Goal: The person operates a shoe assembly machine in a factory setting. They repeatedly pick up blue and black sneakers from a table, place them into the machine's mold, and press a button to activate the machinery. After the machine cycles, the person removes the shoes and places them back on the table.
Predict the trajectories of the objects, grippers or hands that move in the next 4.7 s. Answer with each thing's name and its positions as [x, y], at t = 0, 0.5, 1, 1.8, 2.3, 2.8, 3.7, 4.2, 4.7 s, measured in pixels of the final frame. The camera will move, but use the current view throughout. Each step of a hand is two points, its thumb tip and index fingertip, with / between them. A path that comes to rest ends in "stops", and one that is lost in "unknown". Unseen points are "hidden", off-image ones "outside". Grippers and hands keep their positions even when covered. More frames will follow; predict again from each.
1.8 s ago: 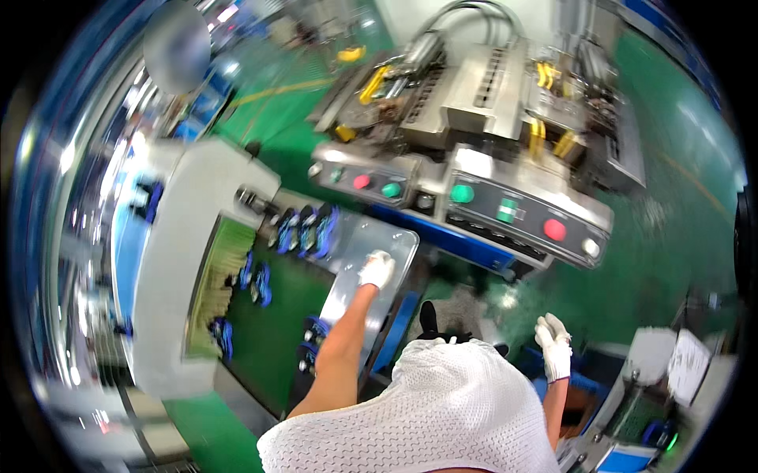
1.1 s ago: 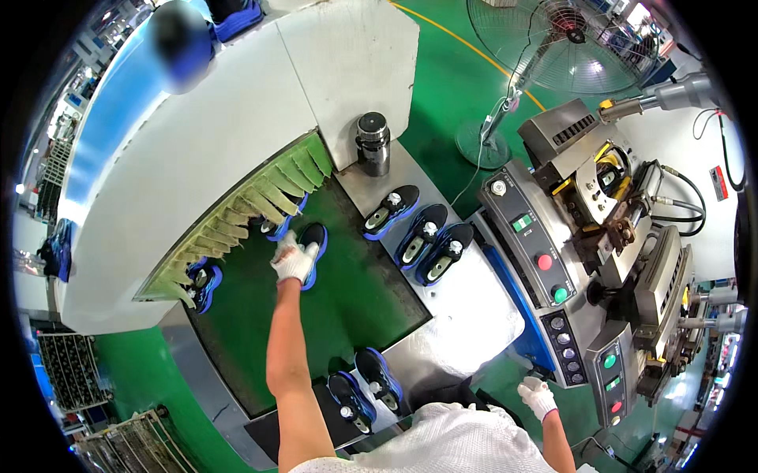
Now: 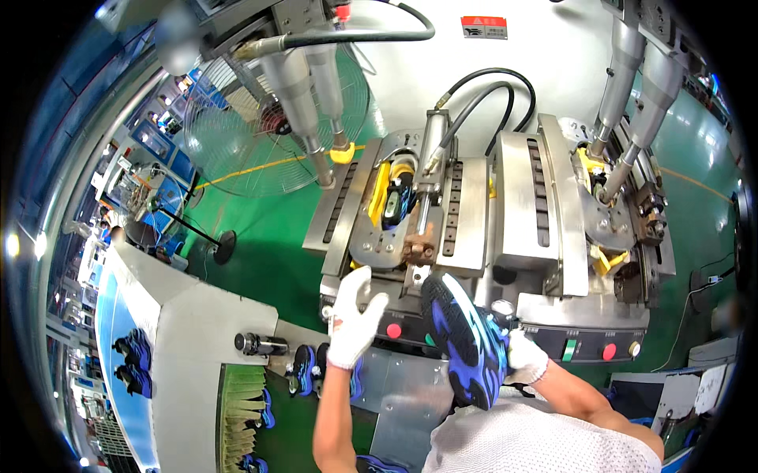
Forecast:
black and blue sneaker: [465, 341] [543, 287] [438, 241] [405, 196] [365, 223] [365, 223] hidden hidden hidden
black and blue sneaker: [398, 195] [390, 198] [363, 280] [398, 401] [398, 387] [396, 390] [525, 416] outside hidden
black and blue sneaker: [354, 376] [354, 376] [354, 376] [354, 376] [354, 376] [351, 365] [494, 396] [644, 435] [688, 424]
left hand: [380, 301]/[362, 274] [401, 198]/[378, 195] [355, 296]/[332, 280] [412, 411]/[394, 405] [409, 399]/[391, 397] [358, 379]/[332, 368] [488, 425]/[475, 399] [636, 457]/[649, 427] [675, 442]/[686, 422]
right hand: [499, 362]/[456, 335] [562, 317]/[531, 294] [453, 287]/[451, 263] [402, 192]/[410, 187] [393, 283]/[393, 241] [405, 393]/[417, 361] [523, 422]/[528, 414] unknown

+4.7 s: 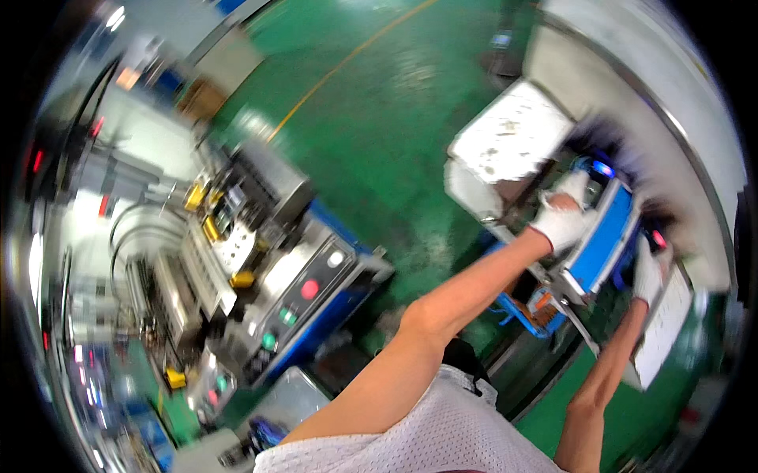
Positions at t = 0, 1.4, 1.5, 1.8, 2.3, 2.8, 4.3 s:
black and blue sneaker: hidden outside outside outside [240, 423] [217, 287] [214, 204]
black and blue sneaker: hidden hidden hidden hidden [161, 311] [215, 209] [307, 425]
left hand: [585, 218]/[577, 185] outside outside outside [241, 407]/[220, 400] [235, 213]/[222, 216] [326, 407]/[337, 417]
right hand: [641, 238]/[659, 238] [352, 342]/[350, 327] [334, 374]/[331, 359] [327, 442]/[319, 428] [282, 402]/[287, 384] [300, 307]/[302, 284] [228, 216]/[224, 190]

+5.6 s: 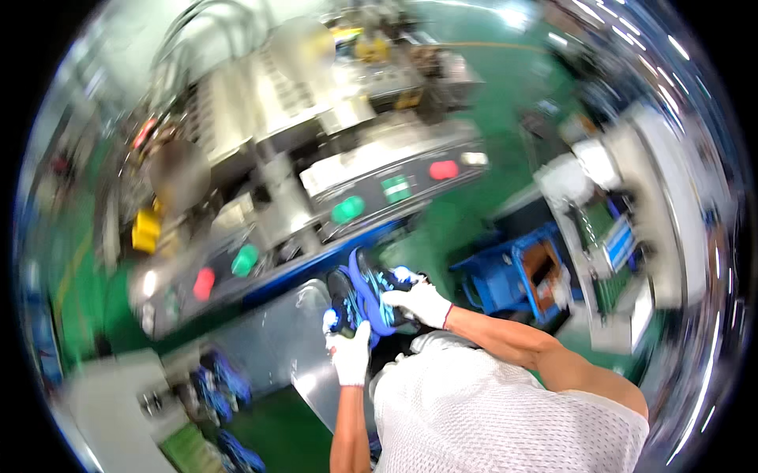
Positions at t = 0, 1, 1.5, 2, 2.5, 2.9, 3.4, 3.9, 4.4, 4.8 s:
black and blue sneaker: hidden hidden hidden [162, 173] [162, 173] [162, 173] [170, 170] [142, 178] [251, 352] [296, 363]
black and blue sneaker: [381, 291] [633, 252] hidden hidden hidden hidden hidden hidden hidden hidden
black and blue sneaker: [347, 304] [605, 203] hidden hidden hidden hidden hidden hidden hidden hidden
black and blue sneaker: [240, 455] [240, 455] [240, 455] [240, 455] [298, 424] [289, 358] [296, 171] [253, 147] [189, 153] [189, 167]
left hand: [369, 325]/[346, 325] [598, 215]/[593, 197] [294, 370]/[293, 374] [221, 463]/[221, 469] [304, 427]/[295, 435] [276, 366]/[231, 339] [174, 176]/[153, 173] [141, 181]/[120, 189] [267, 365]/[248, 375] [313, 358]/[298, 370]
right hand: [388, 300]/[396, 294] [620, 249]/[626, 256] [457, 259]/[455, 249] [430, 257]/[429, 245] [348, 322]/[345, 310] [284, 329]/[283, 345] [313, 170]/[294, 180] [268, 144]/[259, 160] [175, 160]/[181, 152] [160, 147]/[168, 140]

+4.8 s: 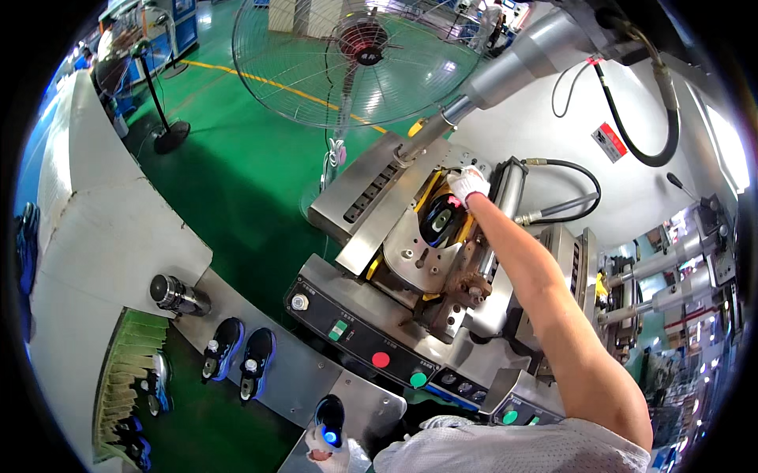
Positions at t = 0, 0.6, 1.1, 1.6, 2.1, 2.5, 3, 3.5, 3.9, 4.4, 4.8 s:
black and blue sneaker: [329, 423] [330, 422] [328, 420] [326, 420] [326, 414] [328, 412] [326, 414] [321, 457] stops
black and blue sneaker: [442, 220] [463, 227] [444, 222] [436, 220] [447, 218] [447, 218] hidden hidden hidden hidden hidden
black and blue sneaker: [136, 451] [136, 451] [136, 451] [136, 451] [136, 451] [136, 451] [136, 451] [136, 451] [136, 451] [170, 462] [359, 458]
left hand: [345, 435]/[323, 426] [346, 439]/[322, 428] [342, 434]/[322, 425] [337, 436]/[318, 429] [341, 428]/[321, 419] [341, 423]/[315, 412] [341, 428]/[311, 422] [321, 472]/[287, 458] [151, 462]/outside [167, 470]/[161, 468] outside/[378, 470]
right hand: [451, 179]/[456, 181] [464, 184]/[465, 184] [434, 202]/[445, 198] [440, 193]/[440, 195] [438, 319]/[448, 273] [413, 398]/[422, 361] [464, 436]/[465, 410] [475, 440]/[482, 421] [522, 463]/[522, 460] [443, 458]/[446, 441] [373, 470]/[371, 447]

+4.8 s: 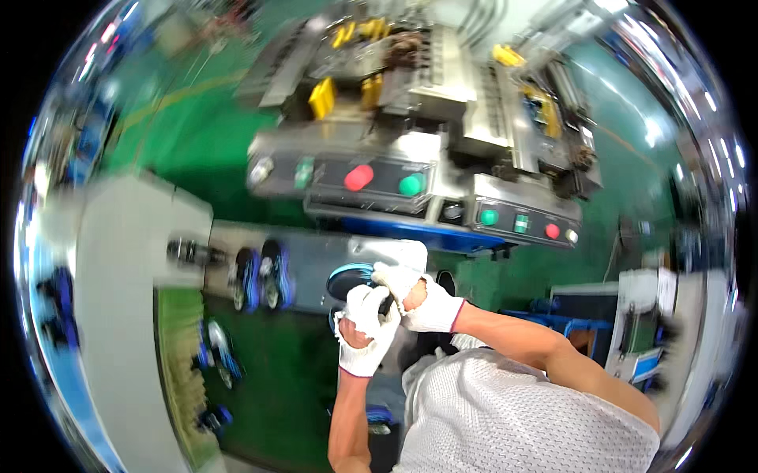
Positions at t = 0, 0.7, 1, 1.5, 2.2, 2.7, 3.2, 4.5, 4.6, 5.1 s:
black and blue sneaker: [361, 334] [361, 334] [361, 334] [361, 334] [361, 334] [353, 330] [359, 308] [647, 337] [647, 333] hidden
black and blue sneaker: hidden [538, 119] [508, 120] [524, 156] [378, 304] [386, 298] [383, 292] [637, 387] [647, 379] hidden
black and blue sneaker: [361, 287] [603, 239] [609, 243] [568, 140] [529, 107] hidden hidden hidden hidden hidden
left hand: [392, 305]/[383, 293] [541, 122]/[519, 106] [515, 118]/[501, 103] [510, 168]/[499, 142] [394, 308]/[370, 319] [385, 347]/[359, 346] [379, 316]/[352, 313] [634, 344]/[643, 328] [615, 342]/[621, 330] [363, 318]/[349, 318]
right hand: [394, 309]/[376, 280] [611, 254]/[590, 239] [619, 255]/[596, 244] [575, 140]/[567, 139] [524, 108]/[536, 100] [455, 261]/[453, 221] [388, 307]/[401, 286] [636, 385]/[639, 399] [639, 376]/[647, 386] [525, 292]/[522, 283]

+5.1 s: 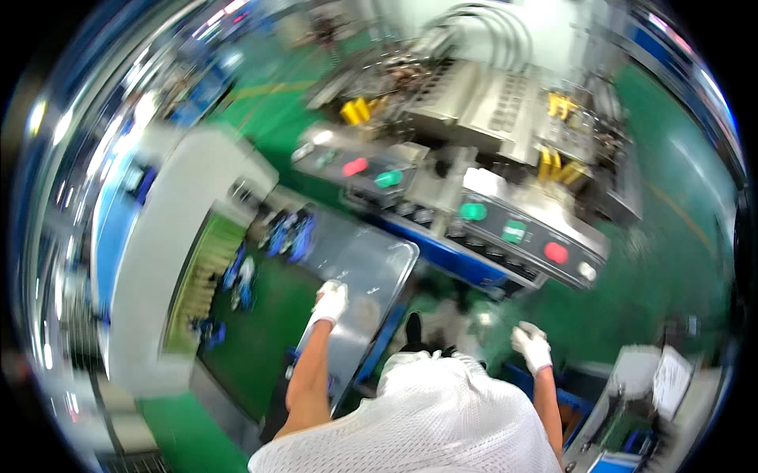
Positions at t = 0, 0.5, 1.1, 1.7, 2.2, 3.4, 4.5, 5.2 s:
black and blue sneaker: hidden hidden hidden [397, 75] [411, 94] [344, 291] [378, 274] [397, 260]
white and turquoise sneaker: [243, 284] [252, 276] [300, 298] [377, 185] [497, 156] [437, 109] [391, 96] hidden
left hand: [352, 289]/[345, 287] [253, 281]/[249, 282] [303, 305]/[291, 300] [352, 175]/[342, 150] [412, 107]/[400, 90] [354, 296]/[338, 291] [364, 289]/[347, 280] [234, 327]/[220, 329]
right hand: [517, 333]/[522, 326] [512, 343]/[517, 339] [434, 295]/[443, 286] [411, 195]/[393, 193] [499, 168]/[495, 166] [445, 110]/[450, 108] [421, 224]/[414, 187] [466, 297]/[478, 273]

